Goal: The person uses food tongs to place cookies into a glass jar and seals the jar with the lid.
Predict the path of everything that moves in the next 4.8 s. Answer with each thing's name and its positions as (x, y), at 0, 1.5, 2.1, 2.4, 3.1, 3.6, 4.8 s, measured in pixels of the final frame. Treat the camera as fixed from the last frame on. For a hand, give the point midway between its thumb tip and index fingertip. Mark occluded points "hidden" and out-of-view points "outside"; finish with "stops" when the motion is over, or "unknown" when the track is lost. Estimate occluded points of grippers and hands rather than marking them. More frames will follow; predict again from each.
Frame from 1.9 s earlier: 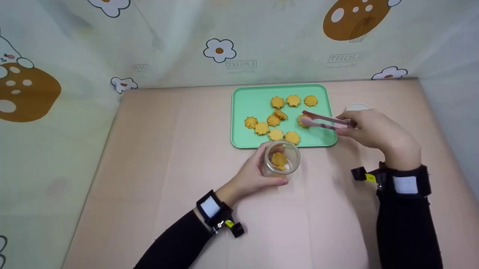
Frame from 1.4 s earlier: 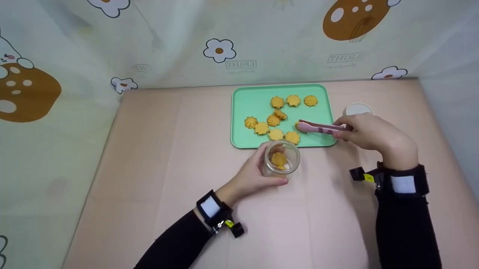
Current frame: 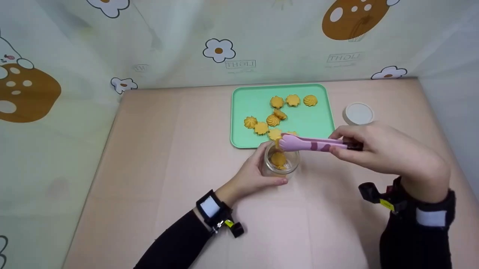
pink food tongs: (318, 144) (311, 158) (316, 125) (329, 99) (327, 102) (326, 104) (324, 106)
flower-shaped cookie: (279, 143) (276, 156) hidden hidden hidden hidden hidden
right hand: (328, 153) (320, 166) (326, 135) (336, 111) (332, 109) (331, 111) (328, 115)

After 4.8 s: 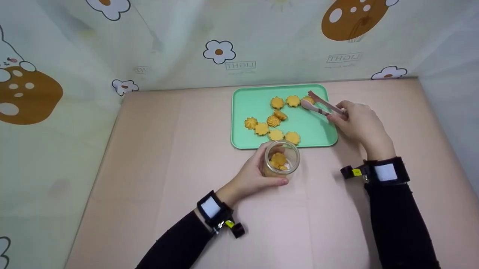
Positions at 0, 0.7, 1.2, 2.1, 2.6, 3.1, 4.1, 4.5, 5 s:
pink food tongs: (324, 106) (325, 102) (320, 107) (315, 142) (317, 156) (312, 159) (315, 155) (315, 151) (326, 125)
flower-shaped cookie: (308, 102) (306, 97) (295, 101) (284, 140) (284, 155) (281, 158) (278, 160) hidden hidden
right hand: (329, 115) (330, 111) (327, 115) (329, 151) (328, 164) (324, 166) (324, 163) (323, 159) (337, 137)

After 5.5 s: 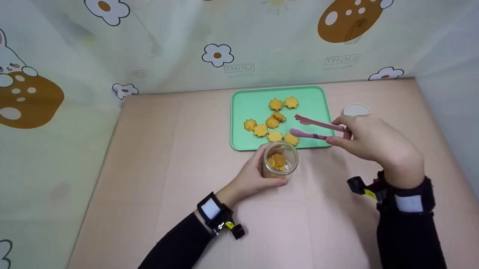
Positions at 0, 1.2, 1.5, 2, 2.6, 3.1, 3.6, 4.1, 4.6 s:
pink food tongs: (320, 130) (314, 139) (313, 138) (312, 138) (309, 136) (309, 136) (311, 134) (314, 130) (318, 125)
flower-shaped cookie: (291, 139) (291, 139) (291, 138) (290, 137) (289, 135) (289, 135) (290, 132) (292, 126) (293, 120)
right hand: (328, 138) (318, 145) (318, 144) (317, 143) (314, 143) (314, 142) (317, 140) (322, 136) (326, 133)

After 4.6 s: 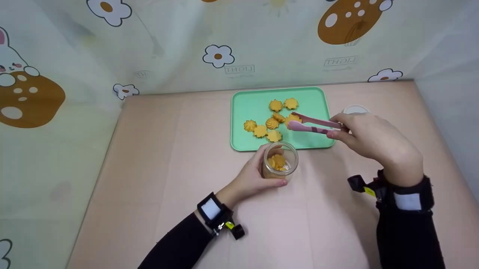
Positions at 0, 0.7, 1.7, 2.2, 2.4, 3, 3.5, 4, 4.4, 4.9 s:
pink food tongs: (318, 126) (311, 143) (311, 158) (307, 159) (306, 159) (306, 157) (308, 151) (316, 119) (316, 105) (308, 107)
flower-shaped cookie: (293, 121) (281, 138) (280, 155) (278, 156) (278, 156) (279, 163) stops
right hand: (326, 133) (323, 152) (322, 166) (316, 166) (314, 167) (316, 167) (317, 159) (325, 129) (322, 115) (314, 116)

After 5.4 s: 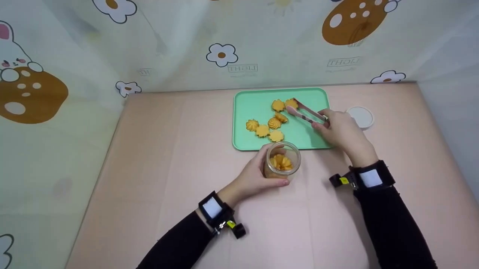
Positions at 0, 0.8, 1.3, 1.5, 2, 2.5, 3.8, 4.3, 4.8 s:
pink food tongs: (308, 115) (308, 115) (307, 115) (307, 114) (310, 114) (311, 112) (318, 148) (316, 154) (317, 152)
flower-shaped cookie: (292, 105) (289, 106) (289, 106) (289, 106) (290, 105) (286, 103) (281, 148) (279, 154) (282, 162)
right hand: (313, 121) (313, 124) (314, 124) (314, 124) (317, 123) (318, 121) (333, 156) (328, 161) (328, 161)

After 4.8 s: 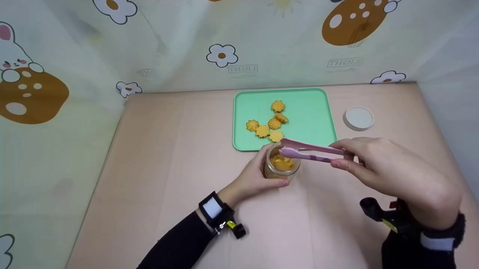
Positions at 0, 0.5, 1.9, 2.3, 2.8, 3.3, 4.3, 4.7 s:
pink food tongs: (317, 152) (317, 140) (298, 115) (297, 118) (296, 121) (298, 121) (301, 123) (302, 122)
right hand: (328, 161) (328, 150) (306, 123) (304, 127) (304, 129) (306, 130) (311, 132) (311, 131)

